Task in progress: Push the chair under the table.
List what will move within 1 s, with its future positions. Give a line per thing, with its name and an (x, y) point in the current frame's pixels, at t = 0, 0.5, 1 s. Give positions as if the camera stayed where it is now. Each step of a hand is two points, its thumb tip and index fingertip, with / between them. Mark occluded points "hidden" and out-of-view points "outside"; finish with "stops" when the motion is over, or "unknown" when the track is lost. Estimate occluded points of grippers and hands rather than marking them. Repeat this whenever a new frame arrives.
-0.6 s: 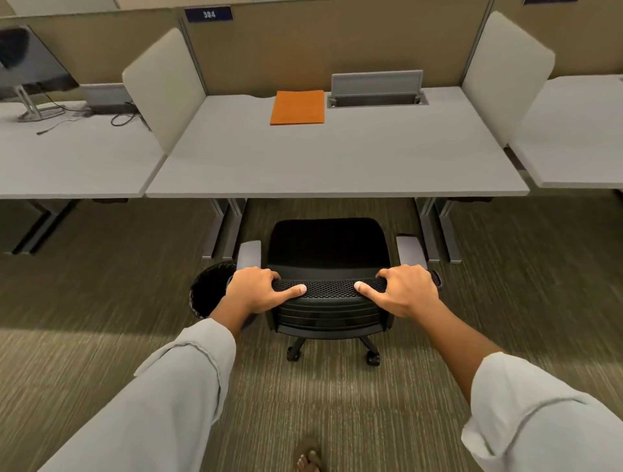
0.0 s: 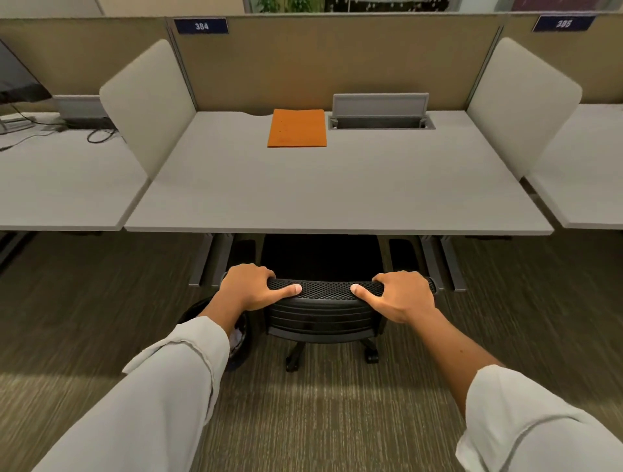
black office chair: (324, 300) (322, 259) (324, 234)
left hand: (300, 288)/(271, 286) (298, 243)/(271, 249) (296, 215)/(274, 224)
right hand: (354, 286)/(373, 277) (345, 240)/(369, 249) (339, 215)/(370, 229)

